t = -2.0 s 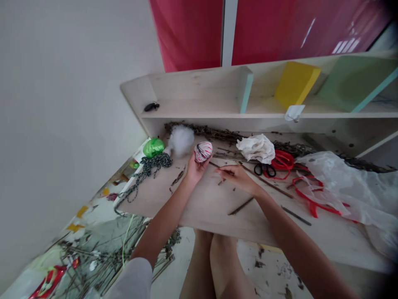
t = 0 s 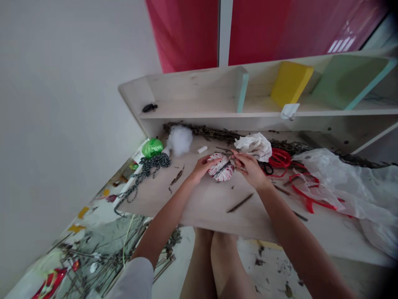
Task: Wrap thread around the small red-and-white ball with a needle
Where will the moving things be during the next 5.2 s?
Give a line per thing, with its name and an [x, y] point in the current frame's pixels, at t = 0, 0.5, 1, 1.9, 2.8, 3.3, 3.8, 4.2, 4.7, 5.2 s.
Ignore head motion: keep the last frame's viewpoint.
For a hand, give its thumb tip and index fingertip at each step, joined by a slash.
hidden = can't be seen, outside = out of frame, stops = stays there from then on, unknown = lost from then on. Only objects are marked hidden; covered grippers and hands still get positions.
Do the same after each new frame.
red-and-white thread-wrapped ball: [221, 167] [209, 152] [208, 152] [219, 166] [221, 167] [213, 153] [206, 149] [206, 151] [207, 152] [217, 159]
dark needle tool with thread: [224, 174] [224, 173] [226, 170] hidden [216, 182] [222, 177] [237, 179] [220, 179] [221, 170] [227, 172]
left hand: [220, 159]/[220, 157] [200, 148]/[213, 150] [205, 151]/[204, 148] [221, 164]/[222, 160] [214, 159]/[219, 158] [203, 148]/[216, 153] [200, 149]/[202, 147] [206, 151]/[200, 149] [214, 159]/[203, 145] [221, 165]/[214, 147]
right hand: [232, 154]/[235, 160] [226, 156]/[229, 165] [217, 167]/[218, 171] [235, 153]/[231, 154] [230, 156]/[232, 160] [226, 159]/[228, 165] [223, 161]/[226, 166] [224, 160]/[226, 164] [228, 160]/[227, 164] [245, 149]/[247, 149]

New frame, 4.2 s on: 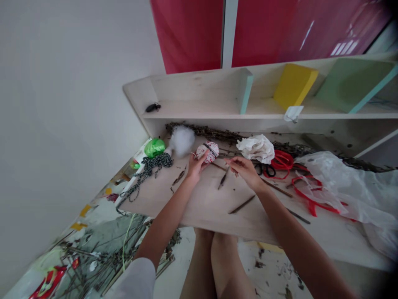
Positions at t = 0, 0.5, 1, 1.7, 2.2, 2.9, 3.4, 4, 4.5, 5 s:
red-and-white thread-wrapped ball: [208, 152] [210, 153] [219, 159] [230, 183] [209, 147] [209, 152] [224, 167] [219, 157] [215, 152] [208, 152]
dark needle tool with thread: [223, 179] [224, 171] [230, 173] [231, 176] [232, 178] [230, 172] [233, 180] [234, 180] [232, 182] [231, 183]
left hand: [208, 152]/[203, 149] [216, 159]/[206, 146] [224, 165]/[217, 148] [225, 175]/[230, 173] [198, 148]/[210, 151] [211, 151]/[201, 146] [227, 170]/[225, 156] [209, 153]/[216, 152] [206, 150]/[211, 151] [211, 154]/[199, 146]
right hand: [226, 161]/[228, 165] [230, 161]/[230, 165] [248, 150]/[250, 151] [249, 150]/[252, 152] [233, 160]/[234, 161] [229, 163]/[232, 167] [243, 154]/[243, 154] [234, 159]/[235, 161] [222, 166]/[225, 168] [220, 169]/[220, 172]

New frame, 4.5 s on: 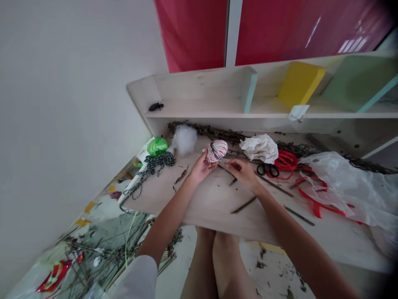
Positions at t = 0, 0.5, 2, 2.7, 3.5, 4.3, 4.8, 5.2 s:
red-and-white thread-wrapped ball: [217, 151] [210, 151] [216, 152] [212, 152] [217, 151] [230, 168] [227, 160] [222, 150]
left hand: [208, 149]/[213, 150] [214, 153]/[201, 145] [205, 150]/[213, 148] [203, 150]/[210, 149] [207, 150]/[213, 152] [234, 168]/[230, 158] [217, 153]/[222, 152] [215, 151]/[217, 149]
right hand: [224, 165]/[227, 168] [222, 168]/[222, 171] [234, 159]/[236, 162] [231, 161]/[232, 164] [225, 165]/[227, 168] [250, 148]/[250, 151] [238, 157]/[242, 161] [231, 159]/[234, 164]

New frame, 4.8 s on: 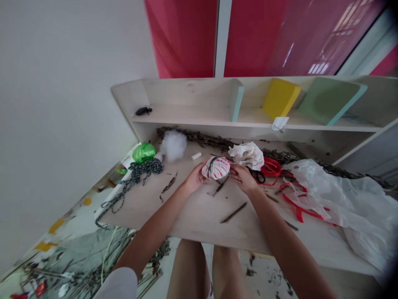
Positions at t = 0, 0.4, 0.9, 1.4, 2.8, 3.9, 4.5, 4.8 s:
red-and-white thread-wrapped ball: [216, 168] [212, 157] [213, 161] [213, 160] [213, 167] [212, 160] [215, 163] [215, 163]
left hand: [207, 161]/[212, 159] [205, 158]/[207, 156] [211, 162]/[205, 157] [210, 160]/[206, 157] [204, 161]/[212, 164] [200, 155]/[201, 154] [209, 160]/[212, 159] [210, 162]/[211, 160]
right hand: [228, 164]/[231, 168] [221, 166]/[223, 172] [216, 172]/[216, 176] [213, 173]/[214, 177] [223, 169]/[226, 171] [217, 170]/[218, 174] [219, 171]/[221, 174] [220, 173]/[221, 174]

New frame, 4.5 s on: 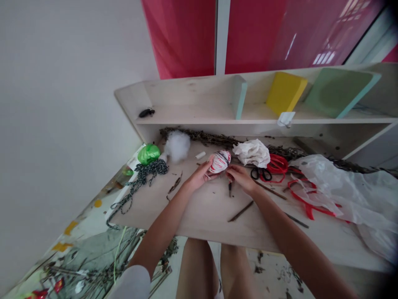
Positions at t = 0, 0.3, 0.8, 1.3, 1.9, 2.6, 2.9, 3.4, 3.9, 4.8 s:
red-and-white thread-wrapped ball: [220, 162] [220, 162] [220, 162] [220, 161] [220, 162] [219, 159] [210, 148] [220, 156] [229, 164] [224, 160]
dark needle tool with thread: [230, 188] [230, 187] [230, 187] [230, 179] [227, 178] [237, 177] [239, 172] [239, 179] stops
left hand: [214, 159]/[217, 158] [215, 161]/[215, 159] [217, 162]/[216, 159] [216, 159]/[215, 158] [217, 161]/[215, 157] [211, 153]/[217, 155] [203, 147]/[209, 147] [221, 154]/[217, 146] [232, 172]/[226, 152] [228, 170]/[220, 152]
right hand: [225, 170]/[226, 173] [225, 171]/[226, 172] [226, 171]/[227, 173] [224, 169]/[226, 172] [224, 168]/[226, 172] [227, 166]/[227, 167] [231, 161]/[233, 169] [236, 158]/[236, 163] [242, 156]/[239, 160] [245, 154]/[241, 157]

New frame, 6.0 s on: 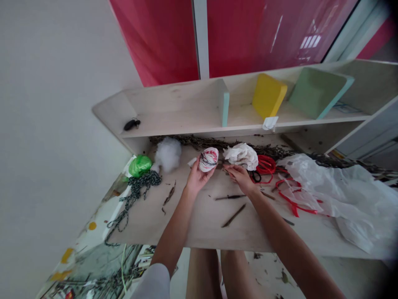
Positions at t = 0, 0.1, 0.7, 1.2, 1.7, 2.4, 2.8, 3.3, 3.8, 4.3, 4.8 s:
red-and-white thread-wrapped ball: [209, 159] [205, 158] [216, 168] [224, 181] [212, 161] [226, 181] [215, 164] [218, 169] [212, 159] [209, 163] [220, 172]
dark needle tool with thread: [231, 197] [230, 193] [237, 201] [247, 209] [242, 204] [246, 197] [246, 200] hidden hidden hidden [242, 182]
left hand: [200, 156]/[208, 156] [200, 157]/[202, 154] [221, 174]/[211, 159] [224, 188]/[226, 171] [204, 160]/[207, 157] [223, 190]/[225, 169] [207, 164]/[210, 160] [224, 179]/[217, 160] [203, 159]/[206, 156] [212, 163]/[203, 157] [224, 179]/[218, 162]
right hand: [225, 167]/[227, 171] [223, 168]/[225, 172] [233, 164]/[233, 167] [237, 162]/[236, 164] [226, 167]/[229, 172] [240, 159]/[239, 161] [228, 166]/[229, 169] [232, 163]/[230, 166] [231, 165]/[233, 169] [221, 176]/[226, 183] [233, 163]/[234, 168]

